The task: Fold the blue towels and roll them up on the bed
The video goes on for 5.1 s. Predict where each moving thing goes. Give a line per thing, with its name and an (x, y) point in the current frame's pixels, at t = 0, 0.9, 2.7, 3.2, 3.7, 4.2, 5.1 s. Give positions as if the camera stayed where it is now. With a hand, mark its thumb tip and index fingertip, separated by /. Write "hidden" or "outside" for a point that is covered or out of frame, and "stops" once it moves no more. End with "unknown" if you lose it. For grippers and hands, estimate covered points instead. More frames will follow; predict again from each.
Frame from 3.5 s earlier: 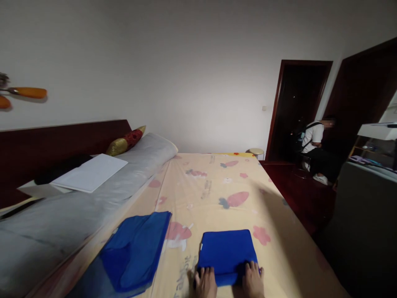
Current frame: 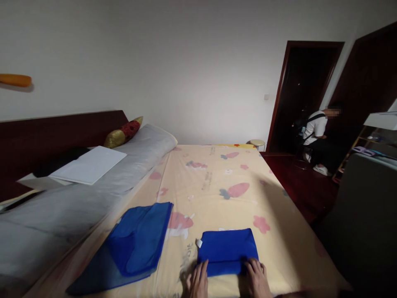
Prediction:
left hand: (203, 277)/(208, 261) (219, 264)/(223, 251) unknown
right hand: (250, 276)/(244, 262) (234, 260)/(234, 248) (250, 268)/(245, 255) (242, 261)/(237, 250) (246, 248)/(247, 239) (234, 266)/(232, 249) (241, 255)/(236, 241)

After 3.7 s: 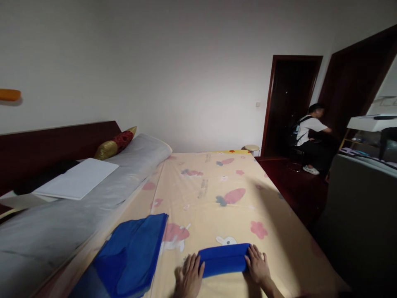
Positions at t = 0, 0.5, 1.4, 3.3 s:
royal blue towel: (224, 259) (225, 258) (224, 260) (239, 265)
left hand: (199, 267)/(200, 254) (216, 280)/(222, 262) (210, 269)/(214, 254) (236, 288)/(236, 276)
right hand: (245, 256)/(246, 247) (234, 277)/(230, 259) (240, 265)/(235, 249) (236, 265)/(234, 255)

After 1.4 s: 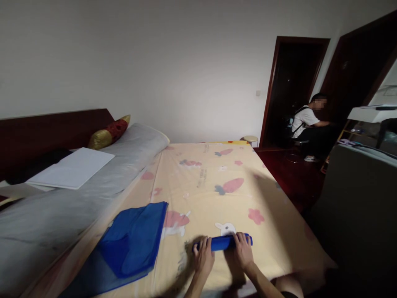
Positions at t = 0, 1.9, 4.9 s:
royal blue towel: (223, 243) (233, 248) (290, 228)
left hand: (209, 251)/(213, 238) (234, 266)/(234, 256) unknown
right hand: (237, 246)/(232, 233) (234, 248)/(233, 240) (329, 230)/(333, 225)

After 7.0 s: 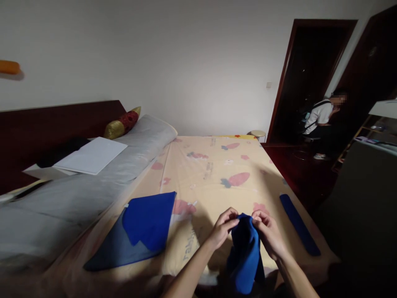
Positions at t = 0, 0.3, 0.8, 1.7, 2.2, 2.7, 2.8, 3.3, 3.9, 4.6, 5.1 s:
lighter blue towel: (246, 252) (246, 254) (244, 247) (230, 231) (231, 245) (229, 187) (228, 188) (227, 220) (227, 226) (229, 230) (229, 230)
left hand: (240, 222)/(237, 220) (237, 224)/(233, 225) (215, 244)/(221, 235) (157, 217)/(158, 212) (164, 226)/(160, 225) (167, 185)/(169, 183) (165, 194)/(168, 191) (160, 253)/(167, 249) (158, 261)/(164, 258) (173, 237)/(173, 231) (175, 237)/(177, 230)
right hand: (252, 219)/(254, 223) (248, 237)/(247, 234) (265, 236)/(266, 241) (305, 243)/(296, 233) (292, 220)/(295, 221) (287, 184)/(287, 183) (286, 189)/(286, 187) (290, 243)/(282, 235) (299, 244)/(290, 235) (298, 255)/(291, 247) (281, 239)/(280, 230)

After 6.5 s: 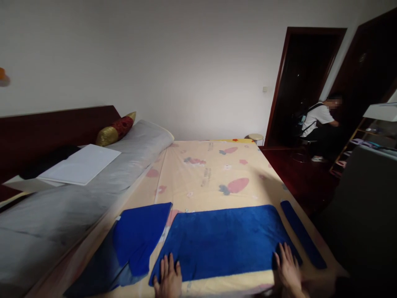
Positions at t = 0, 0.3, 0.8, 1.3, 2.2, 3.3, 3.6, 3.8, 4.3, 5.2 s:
lighter blue towel: (225, 242) (225, 242) (225, 242) (225, 242) (225, 242) (222, 231) (222, 228) (224, 233) stops
left hand: (178, 264)/(174, 253) (223, 247)/(225, 233) (190, 238)/(185, 229) (207, 221)/(205, 212) (222, 224)/(224, 215) (172, 219)/(175, 215) (170, 217)/(170, 217) (182, 216)/(182, 210) (228, 226)/(228, 214) (185, 221)/(180, 216)
right hand: (274, 256)/(278, 244) (229, 250)/(227, 238) (259, 238)/(263, 227) (247, 219)/(248, 210) (225, 225)/(224, 215) (263, 218)/(267, 210) (263, 218)/(267, 210) (263, 217)/(267, 209) (229, 224)/(227, 214) (257, 215)/(261, 208)

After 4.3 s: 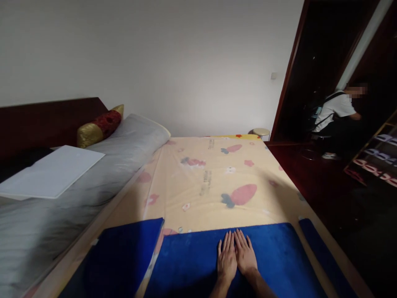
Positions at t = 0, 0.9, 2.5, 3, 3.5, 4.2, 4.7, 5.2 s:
lighter blue towel: (230, 266) (230, 266) (230, 266) (231, 251) (231, 268) outside (234, 239) (233, 280)
left hand: (234, 249)/(234, 233) (180, 245)/(174, 236) (232, 239)/(235, 232) (229, 226)/(231, 225) (218, 200)/(216, 201) (173, 263)/(173, 242) (175, 254)/(176, 234) unknown
right hand: (236, 248)/(233, 233) (272, 238)/(275, 226) unknown

